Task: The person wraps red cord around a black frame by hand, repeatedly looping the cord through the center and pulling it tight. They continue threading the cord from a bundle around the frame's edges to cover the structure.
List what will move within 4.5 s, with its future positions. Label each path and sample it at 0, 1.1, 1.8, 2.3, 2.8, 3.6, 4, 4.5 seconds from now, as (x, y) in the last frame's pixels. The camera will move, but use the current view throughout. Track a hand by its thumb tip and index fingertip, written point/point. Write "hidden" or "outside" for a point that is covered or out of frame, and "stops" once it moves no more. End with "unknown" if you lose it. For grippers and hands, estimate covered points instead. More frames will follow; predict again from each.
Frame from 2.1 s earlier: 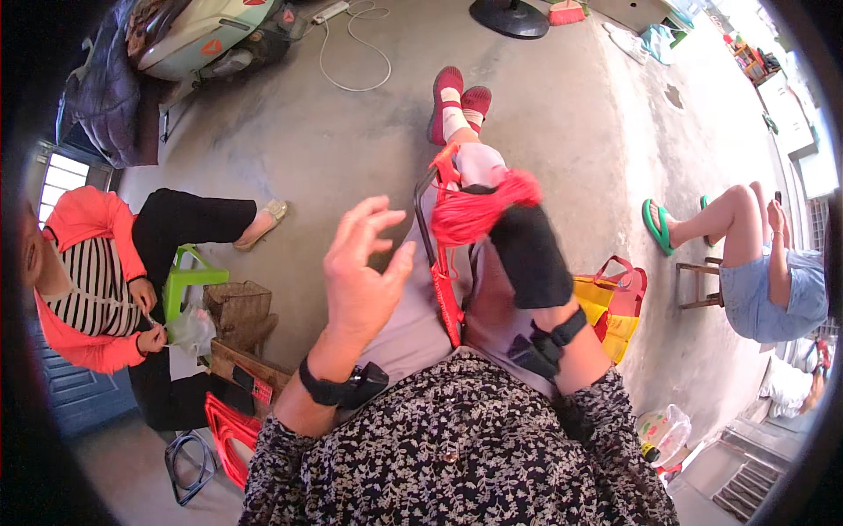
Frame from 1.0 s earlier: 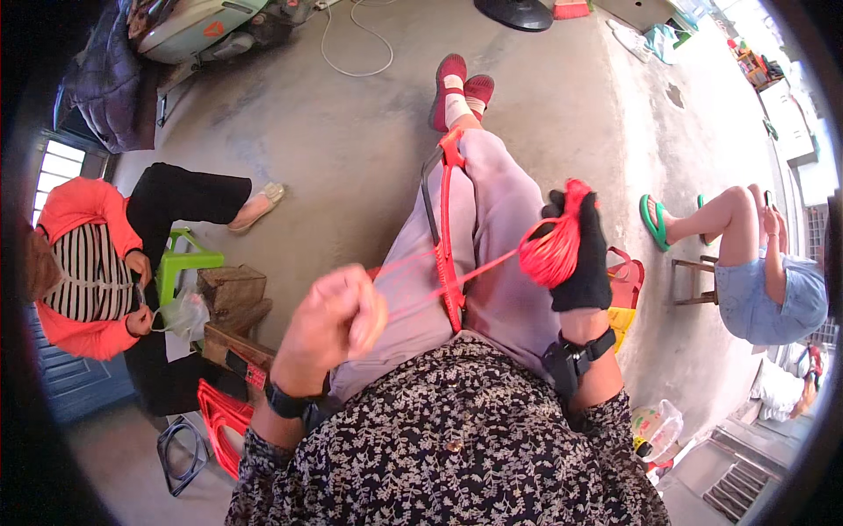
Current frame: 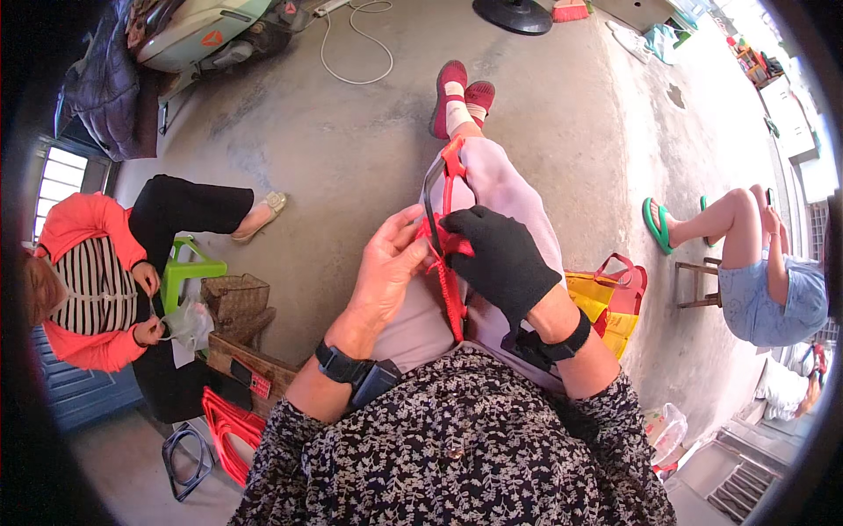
red cord bundle: (450, 241) (380, 234) (316, 341) (418, 279) (410, 274) (247, 215) (429, 229) (602, 232)
left hand: (426, 237)/(420, 205) (340, 198)/(362, 198) (313, 338)/(322, 327) (439, 276)/(436, 267) (436, 276)/(428, 253) (234, 206)/(238, 193) (405, 241)/(407, 225) (441, 341)/(458, 339)
right hand: (457, 257)/(453, 227) (486, 236)/(495, 186) (475, 305)/(464, 291) (466, 356)/(456, 343) (486, 344)/(468, 336) (516, 280)/(497, 279) (445, 243)/(445, 214) (645, 221)/(617, 184)

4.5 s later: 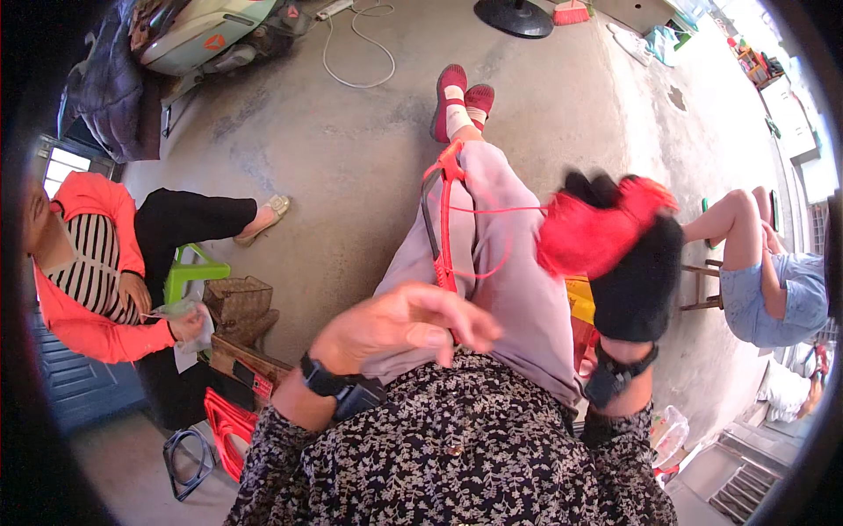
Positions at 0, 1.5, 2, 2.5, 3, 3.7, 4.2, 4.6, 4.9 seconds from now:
red cord bundle: (599, 227) (459, 222) (328, 246) (340, 283) (388, 258) (472, 208) (576, 352) (630, 381) (494, 267)
left hand: (440, 335)/(458, 335) (408, 230)/(424, 209) (264, 215)/(303, 198) (350, 260)/(348, 244) (404, 243)/(395, 230) (419, 238)/(416, 216) (327, 227)/(364, 247) (371, 227)/(421, 244) (353, 288)/(378, 289)
right hand: (642, 216)/(614, 180) (460, 231)/(476, 190) (446, 228)/(469, 154) (514, 371)/(486, 365) (553, 281)/(539, 282) (478, 210)/(479, 190) (564, 414)/(533, 369) (589, 388)/(573, 360) (477, 278)/(483, 253)

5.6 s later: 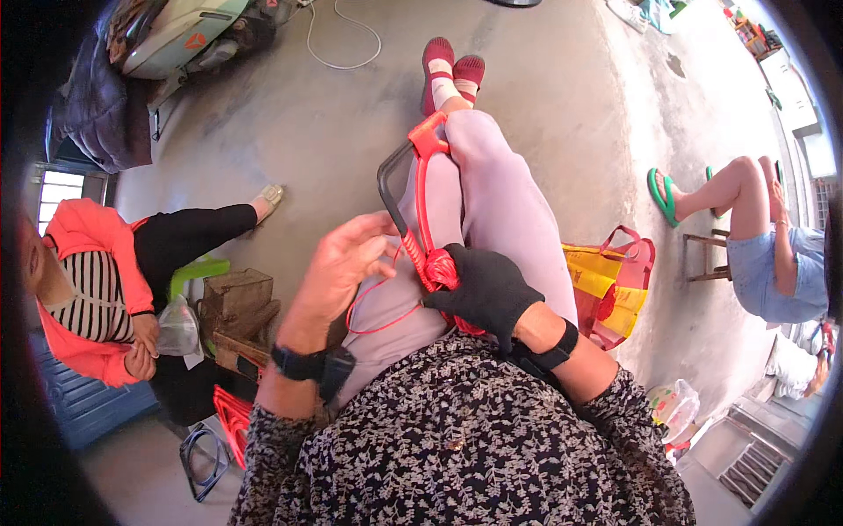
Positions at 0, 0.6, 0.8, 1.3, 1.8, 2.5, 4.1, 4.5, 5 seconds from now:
red cord bundle: (443, 272) (428, 277) (458, 274) (616, 253) (598, 251) (455, 201) (336, 218) (392, 215) (552, 198)
black frame partly wrapped in red cord: (416, 221) (408, 216) (424, 222) (431, 225) (437, 219) (433, 227) stops
left hand: (379, 237)/(391, 224) (399, 256)/(407, 255) (403, 278)/(411, 291) (402, 308)/(407, 328) (441, 283)/(423, 291) (420, 234)/(423, 200) (339, 225)/(335, 201) (380, 234)/(379, 206) (404, 248)/(408, 233)
right hand: (432, 300)/(449, 269) (428, 303)/(443, 275) (450, 287)/(457, 267) (633, 216)/(611, 207) (607, 233)/(588, 221) (481, 220)/(475, 187) (515, 213)/(512, 198) (432, 231)/(434, 209) (592, 166)/(555, 149)

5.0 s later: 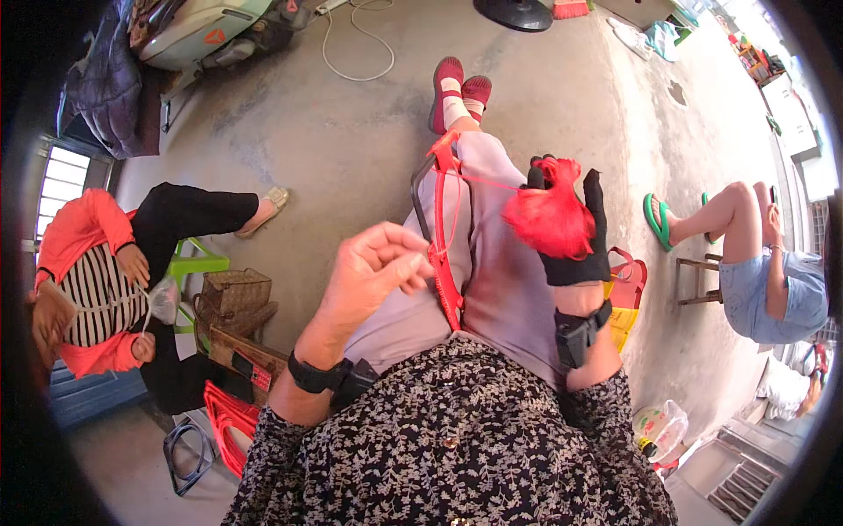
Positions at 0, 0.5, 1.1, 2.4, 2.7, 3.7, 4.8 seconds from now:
red cord bundle: (551, 213) (486, 273) (565, 251) (272, 366) (320, 299) (260, 212) (600, 222)
left hand: (412, 251)/(416, 238) (345, 288)/(374, 293) (373, 295)/(395, 313) (238, 346)/(267, 312) (336, 311)/(324, 261) (234, 188)/(245, 178) (420, 289)/(435, 297)
right hand: (588, 184)/(555, 168) (469, 271)/(462, 263) (595, 209)/(568, 200) (412, 313)/(384, 266) (459, 359)/(449, 337) (473, 261)/(453, 247) (646, 196)/(605, 164)

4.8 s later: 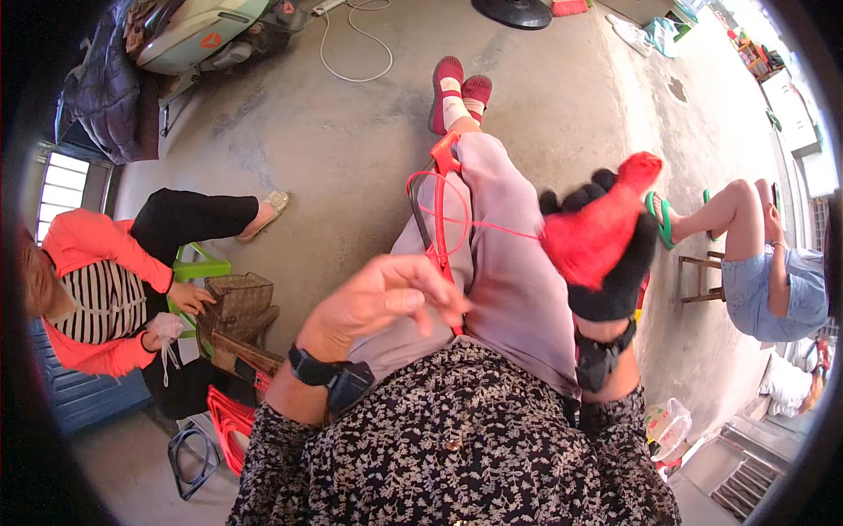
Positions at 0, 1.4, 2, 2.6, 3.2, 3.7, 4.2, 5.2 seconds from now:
red cord bundle: (599, 226) (467, 218) (309, 243) (366, 280) (401, 271) (428, 226) (533, 319) (457, 267)
left hand: (422, 296)/(436, 304) (409, 242)/(415, 213) (250, 216)/(291, 201) (375, 260)/(372, 241) (418, 252)/(402, 243) (408, 243)/(410, 216) (405, 260)/(438, 261) (348, 376)/(357, 385)
right hand: (645, 200)/(604, 168) (484, 245)/(479, 200) (434, 235)/(465, 146) (527, 397)/(505, 381) (590, 375)/(586, 360) (442, 243)/(446, 216) (547, 342)/(504, 292) (441, 291)/(447, 267)

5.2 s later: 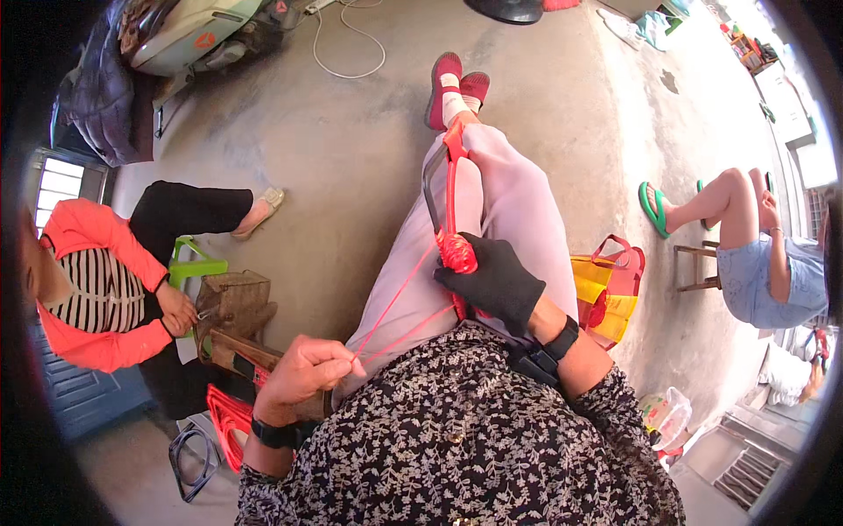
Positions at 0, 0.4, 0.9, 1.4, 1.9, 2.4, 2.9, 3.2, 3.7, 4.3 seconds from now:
red cord bundle: (456, 254) (529, 210) (382, 181) (288, 278) (421, 247) (361, 189) (530, 172) (548, 284) (449, 261) (528, 220)
left hand: (348, 364)/(357, 374) (386, 217)/(403, 177) (346, 178)/(372, 164) (268, 240)/(285, 224) (444, 239)/(429, 231) (369, 212)/(360, 181) (406, 215)/(409, 204) (361, 206)/(413, 215) (343, 336)/(355, 342) (372, 201)/(391, 170)
right hand: (440, 277)/(446, 254) (534, 212)/(532, 187) (480, 214)/(500, 154) (491, 336)/(471, 316) (552, 376)/(519, 365) (505, 215)/(503, 187) (538, 170)/(536, 156) (572, 242)/(524, 231) (433, 271)/(440, 240) (528, 204)/(528, 180)

